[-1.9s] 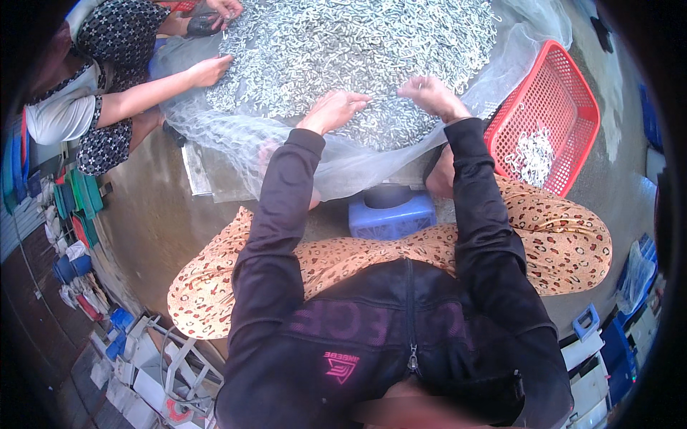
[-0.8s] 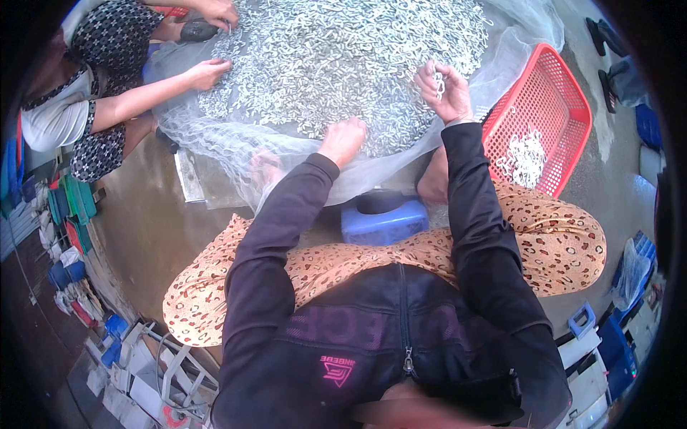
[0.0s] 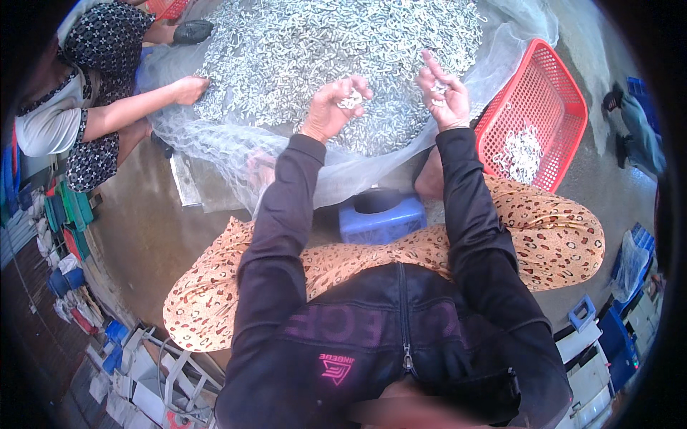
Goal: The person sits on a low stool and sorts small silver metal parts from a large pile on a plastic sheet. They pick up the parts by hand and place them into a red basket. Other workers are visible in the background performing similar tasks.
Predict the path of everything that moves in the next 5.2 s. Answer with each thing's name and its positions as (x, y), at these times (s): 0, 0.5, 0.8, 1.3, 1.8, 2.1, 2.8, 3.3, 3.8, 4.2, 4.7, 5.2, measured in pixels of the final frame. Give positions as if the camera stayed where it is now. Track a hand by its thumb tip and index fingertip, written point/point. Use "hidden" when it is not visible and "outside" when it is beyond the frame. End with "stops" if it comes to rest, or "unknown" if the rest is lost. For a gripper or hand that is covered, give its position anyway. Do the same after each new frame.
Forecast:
handful of small silver metal hooks: (438, 92) (419, 90) (408, 89) (557, 110) hidden hidden hidden hidden hidden hidden hidden hidden
handful of small silver metal hooks: (350, 101) (360, 95) (365, 92) hidden hidden hidden hidden hidden hidden hidden hidden hidden
left hand: (350, 89)/(346, 90) (370, 125)/(361, 120) (367, 96)/(359, 91) (395, 108)/(401, 101) (334, 137)/(349, 130) (289, 105)/(296, 90) (372, 132)/(368, 109) (322, 102)/(328, 96) (359, 113)/(359, 103) (329, 102)/(331, 102) (289, 97)/(285, 96) (329, 97)/(320, 110)
right hand: (441, 80)/(424, 59) (388, 88)/(389, 87) (416, 70)/(396, 64) (561, 94)/(550, 87) (475, 53)/(485, 37) (375, 108)/(373, 80) (369, 121)/(370, 106) (383, 73)/(386, 83) (391, 72)/(392, 79) (386, 88)/(389, 87) (372, 114)/(375, 103) (382, 73)/(377, 63)

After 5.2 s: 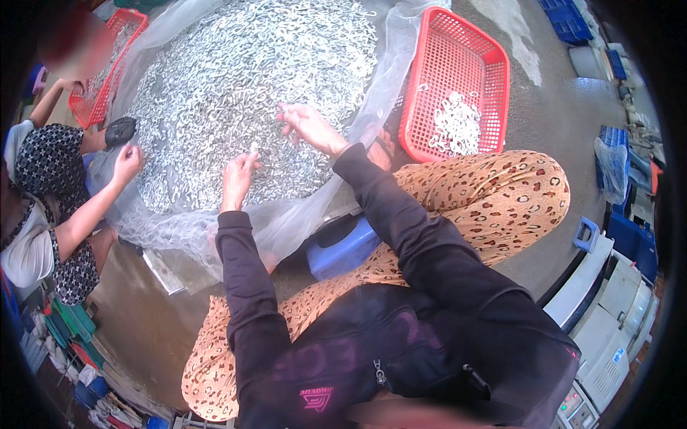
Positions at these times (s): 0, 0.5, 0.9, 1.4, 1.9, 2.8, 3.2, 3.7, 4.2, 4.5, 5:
handful of small silver metal hooks: hidden hidden (332, 117) hidden hidden hidden (364, 96) (362, 98) (360, 100) (359, 101) (336, 118)
handful of small silver metal hooks: hidden (219, 163) hidden hidden hidden (260, 129) (273, 132) (289, 136) (287, 130) (285, 126) (283, 120)
left hand: (254, 155)/(252, 168) (215, 156)/(214, 156) (261, 122)/(272, 129) (310, 98)/(306, 91) (307, 130)/(305, 128) (256, 103)/(273, 109) (322, 130)/(312, 127) (290, 130)/(289, 129) (303, 138)/(297, 132) (297, 139)/(291, 140) (293, 106)/(295, 104)
right hand: (289, 114)/(283, 105) (348, 107)/(353, 97) (331, 114)/(332, 111) (339, 100)/(335, 103) (356, 86)/(353, 82) (334, 122)/(343, 118) (358, 79)/(356, 87) (322, 116)/(327, 114) (325, 110)/(334, 113) (356, 91)/(351, 91) (324, 135)/(325, 132)

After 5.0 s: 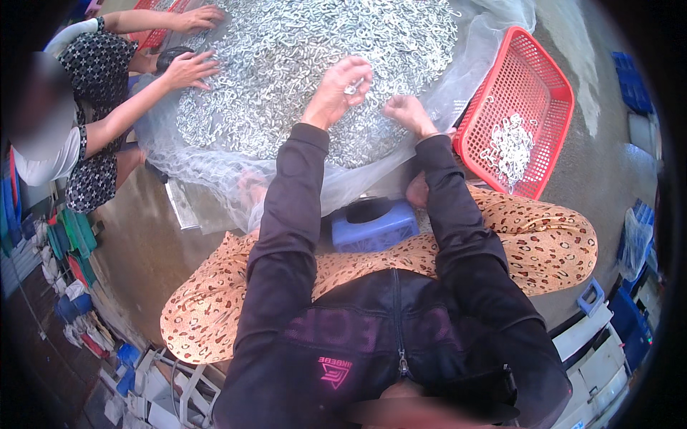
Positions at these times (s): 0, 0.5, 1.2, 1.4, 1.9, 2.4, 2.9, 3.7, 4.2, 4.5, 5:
handful of small silver metal hooks: (404, 102) (381, 110) (431, 94) (432, 98) (431, 97) (430, 97) (445, 88) (530, 103) hidden hidden hidden
handful of small silver metal hooks: (352, 87) hidden hidden hidden (312, 97) (345, 94) hidden hidden hidden hidden hidden
left hand: (366, 76)/(368, 76) (355, 109)/(346, 114) (374, 96)/(370, 99) (360, 98)/(357, 101) (302, 82)/(309, 92) (368, 69)/(368, 70) (373, 84)/(369, 83) (403, 69)/(401, 65) (370, 111)/(373, 100) (345, 101)/(349, 90) (334, 99)/(331, 95)
right hand: (385, 115)/(386, 112) (385, 110)/(392, 115) (440, 75)/(423, 65) (428, 79)/(417, 69) (381, 102)/(388, 101) (417, 75)/(414, 81) (457, 67)/(431, 55) (544, 83)/(522, 76) (439, 41)/(455, 36) (401, 72)/(427, 55) (370, 99)/(372, 88)

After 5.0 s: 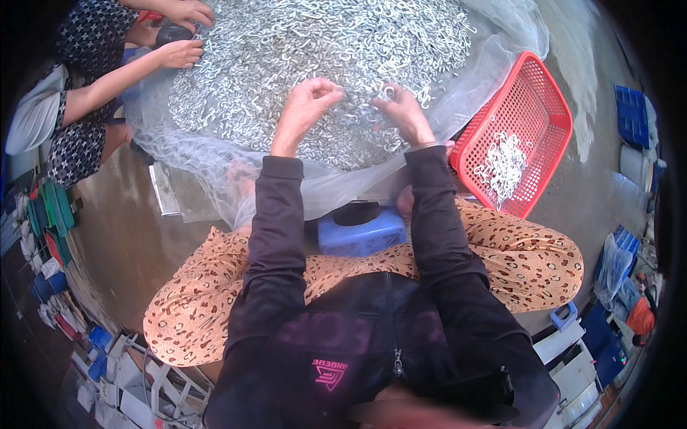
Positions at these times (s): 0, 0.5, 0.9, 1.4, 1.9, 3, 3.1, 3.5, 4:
handful of small silver metal hooks: (386, 94) (387, 102) (369, 113) hidden hidden (402, 99) (403, 97) (399, 99) (390, 111)
left hand: (339, 97)/(336, 92) (338, 108)/(335, 102) (348, 91)/(347, 90) (330, 90)/(327, 90) (359, 90)/(356, 88) (350, 120)/(344, 121) (354, 116)/(358, 110) (389, 98)/(379, 95) (370, 92)/(367, 87)
right hand: (374, 101)/(377, 90) (390, 97)/(380, 90) (374, 94)/(358, 95) (354, 88)/(354, 91) (388, 84)/(380, 83) (411, 89)/(395, 76) (421, 91)/(398, 72) (412, 116)/(389, 71) (410, 89)/(374, 85)

